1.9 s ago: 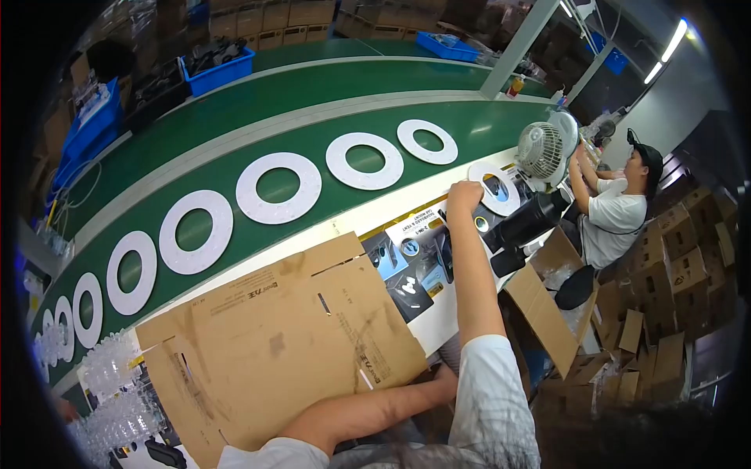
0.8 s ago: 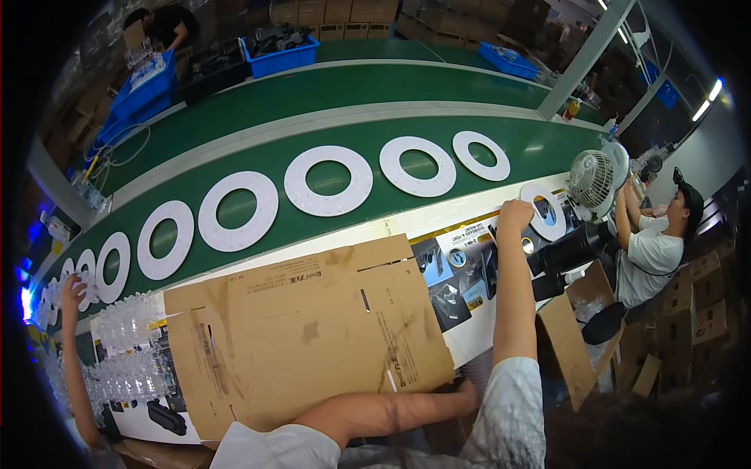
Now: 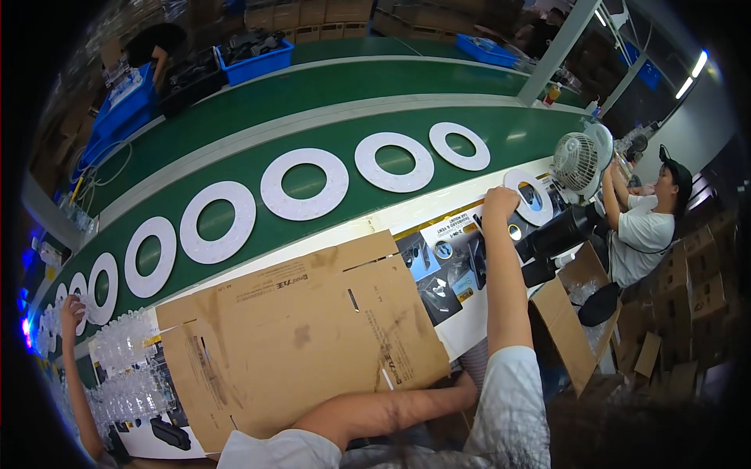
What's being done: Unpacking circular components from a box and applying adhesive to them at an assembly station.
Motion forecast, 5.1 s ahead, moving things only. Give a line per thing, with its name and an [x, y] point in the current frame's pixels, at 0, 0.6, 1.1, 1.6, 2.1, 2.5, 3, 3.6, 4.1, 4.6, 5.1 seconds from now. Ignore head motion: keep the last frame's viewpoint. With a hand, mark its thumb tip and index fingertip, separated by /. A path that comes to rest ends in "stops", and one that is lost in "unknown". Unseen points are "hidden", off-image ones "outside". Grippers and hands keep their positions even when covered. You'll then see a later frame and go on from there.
white plastic ring: [528, 197] [530, 198] [525, 194] [528, 194] [516, 158] [512, 153] [485, 138] stops
left hand: [486, 371]/[504, 371] [479, 383]/[486, 369] [480, 399]/[492, 385] [487, 383]/[490, 374] [478, 388]/[484, 378] [474, 389]/[478, 383] [459, 385]/[461, 381] [462, 394]/[459, 391] [449, 386]/[448, 382] [440, 379]/[437, 371] [461, 393]/[461, 389]
right hand: [498, 195]/[501, 199] [500, 196]/[503, 198] [493, 191]/[498, 193] [507, 195]/[510, 193] [503, 168]/[506, 157] [527, 177]/[540, 178] [511, 171]/[527, 165] [481, 160]/[477, 153] [551, 377]/[547, 357] [550, 426]/[538, 424] outside

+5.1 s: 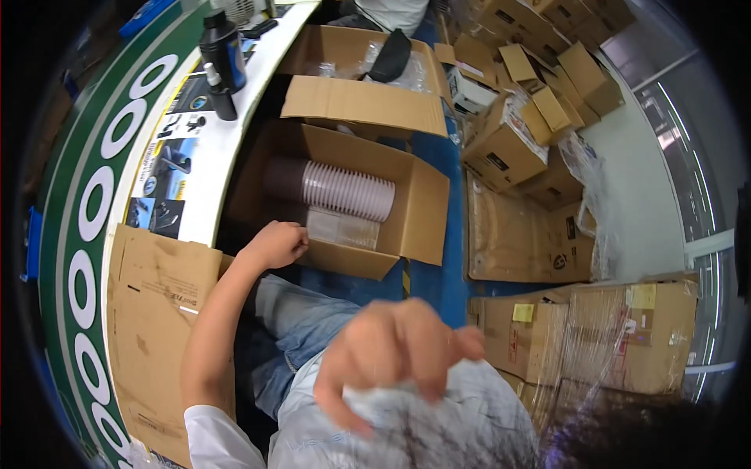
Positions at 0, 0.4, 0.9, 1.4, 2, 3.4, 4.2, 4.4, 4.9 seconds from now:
left hand: [305, 249]/[302, 246] [295, 250]/[295, 249] [296, 250]/[294, 247] [295, 250]/[293, 248] [288, 243]/[288, 240] [300, 254]/[296, 252] [300, 254]/[300, 244] [318, 237]/[314, 227] [308, 231]/[303, 232]
right hand: [491, 340]/[437, 399] [498, 352]/[436, 441] [503, 350]/[437, 440] [495, 330]/[431, 427] [356, 243]/[359, 233] [396, 225]/[396, 222] [340, 251]/[346, 249] [355, 223]/[354, 225] [351, 243]/[355, 241]

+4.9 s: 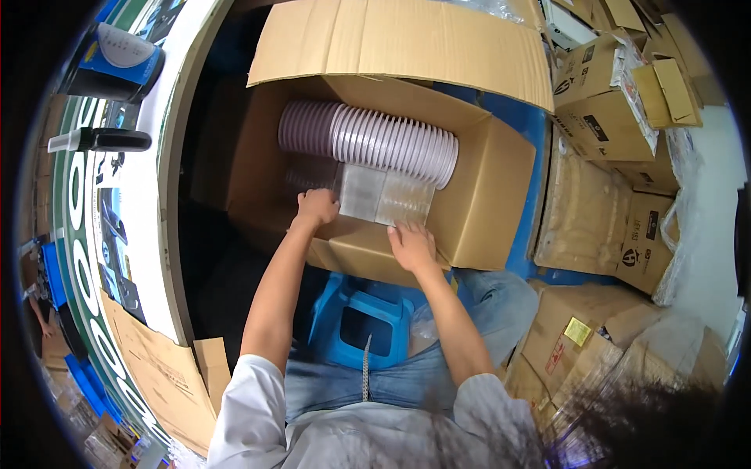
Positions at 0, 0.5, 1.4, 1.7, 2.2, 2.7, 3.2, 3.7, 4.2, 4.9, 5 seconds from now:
white plastic ring: hidden hidden hidden hidden [361, 128] [399, 182] [401, 196] [378, 195] [366, 196] [370, 176] [367, 176]
white plastic ring: hidden hidden hidden hidden hidden [404, 181] [408, 198] [436, 198] [435, 196] [470, 190] [469, 187]
left hand: [336, 205]/[332, 203] [319, 162]/[312, 154] [359, 125]/[353, 121] [358, 137]/[354, 138] [359, 145]/[350, 146] [393, 195]/[386, 196] [402, 225]/[401, 209] [352, 186]/[370, 188] [356, 189]/[369, 186] [357, 191]/[369, 178] [355, 191]/[367, 178]
right hand: [391, 230]/[398, 220] [398, 239]/[405, 241] [391, 244]/[398, 245] [390, 246]/[398, 247] [389, 246]/[396, 246] [404, 204]/[406, 204] [410, 199]/[400, 199] [450, 194]/[438, 187] [469, 200]/[448, 185] [472, 189]/[474, 172] [472, 192]/[475, 174]

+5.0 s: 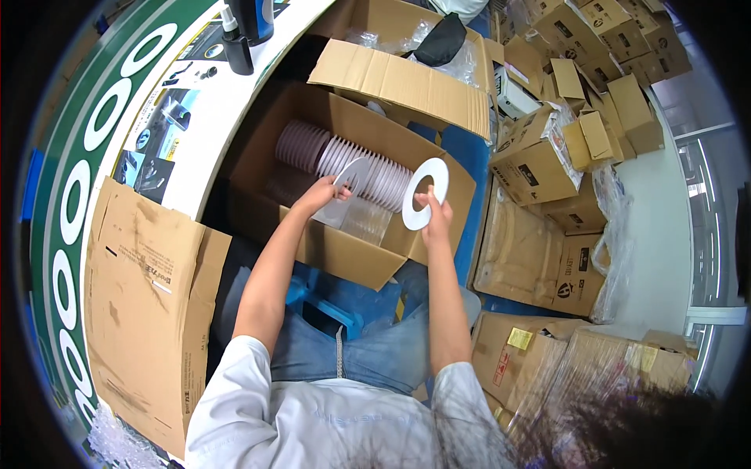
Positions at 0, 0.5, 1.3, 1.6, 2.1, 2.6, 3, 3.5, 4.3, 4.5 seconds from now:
white plastic ring: [349, 182] [353, 179] [340, 174] [349, 170] [333, 176] [333, 177] [327, 134] [355, 167] [330, 164] [330, 169]
white plastic ring: [425, 193] [426, 205] [425, 167] [415, 166] [429, 172] [420, 182] [385, 196] [363, 193] [383, 196] [385, 183]
left hand: [338, 190]/[347, 185] [349, 194]/[342, 191] [339, 184]/[328, 179] [345, 185]/[337, 181] [334, 181]/[326, 178] [330, 192]/[324, 188] [329, 156]/[320, 151] [354, 179]/[351, 175] [326, 161]/[326, 165] [315, 159]/[329, 166]
right hand: [427, 195]/[429, 187] [425, 207]/[427, 206] [378, 184]/[382, 178] [384, 195]/[385, 192] [376, 189]/[379, 185] [376, 196]/[382, 188] [377, 208]/[381, 203] [366, 200]/[364, 206] [396, 193]/[384, 191] [417, 195]/[396, 180]

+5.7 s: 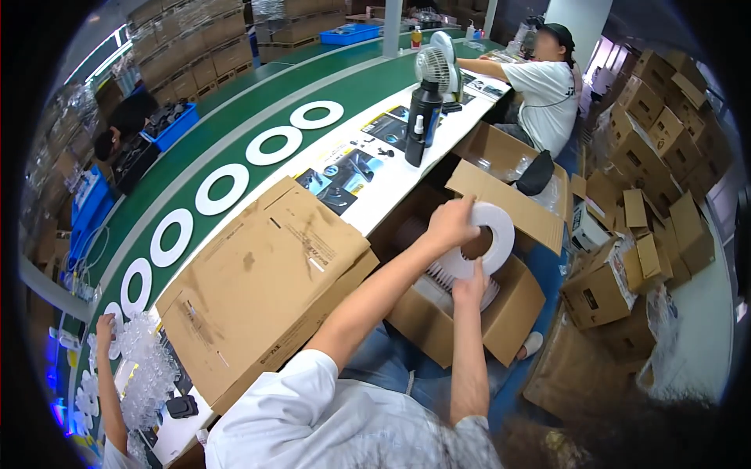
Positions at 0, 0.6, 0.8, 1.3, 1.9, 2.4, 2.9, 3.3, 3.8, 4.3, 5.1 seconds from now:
white plastic ring: [476, 243] [337, 169] [341, 167] [339, 165] hidden hidden hidden hidden hidden hidden hidden
white plastic ring: [478, 239] [338, 165] stops
white plastic ring: hidden hidden hidden hidden hidden hidden [418, 242] [421, 245] [424, 251] [456, 296] [451, 277]
white plastic ring: hidden hidden hidden hidden hidden hidden hidden [423, 246] [427, 252] [460, 298] [482, 296]
left hand: [472, 227]/[470, 203] [322, 155]/[313, 142] [329, 157]/[317, 140] [346, 145]/[352, 135] [427, 278]/[421, 279] [419, 259]/[414, 258] [415, 251]/[411, 251] [417, 253]/[413, 252] [423, 245]/[415, 246] [452, 296]/[449, 294] [443, 261]/[446, 269]
right hand: [477, 257]/[478, 250] [435, 281]/[429, 278] [405, 285]/[403, 282] [350, 265]/[347, 274] [448, 309]/[453, 310] [441, 326]/[442, 337] [441, 327]/[443, 338] [442, 327]/[443, 339] [438, 321]/[439, 334] [460, 288]/[449, 293] [486, 298]/[475, 294]

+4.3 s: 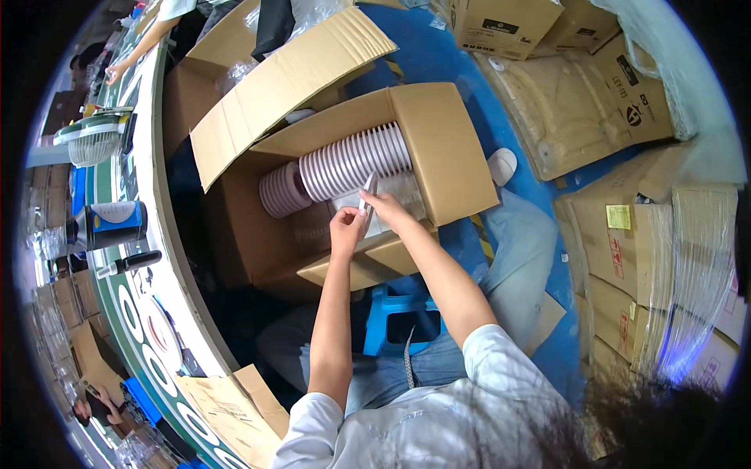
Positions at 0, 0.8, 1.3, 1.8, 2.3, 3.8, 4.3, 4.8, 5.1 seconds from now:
white plastic ring: [366, 202] [333, 210] [339, 193] [324, 177] [319, 208] [320, 202] [308, 205] [315, 194] [304, 209]
white plastic ring: [371, 199] [382, 180] [384, 181] [404, 180] [408, 199] [346, 174] [401, 134] [369, 153] [342, 202]
left hand: [361, 211]/[358, 213] [306, 217]/[319, 213] [336, 194]/[342, 190] [334, 185]/[330, 175] [321, 208]/[319, 201] [325, 215]/[318, 212] [312, 219]/[308, 215] stops
right hand: [358, 193]/[358, 205] [387, 179]/[375, 186] [418, 188]/[394, 184] [430, 191]/[409, 182] [426, 209]/[411, 199] [355, 202]/[359, 189] [366, 182]/[379, 183] [371, 205]/[377, 204] [350, 241]/[351, 228]

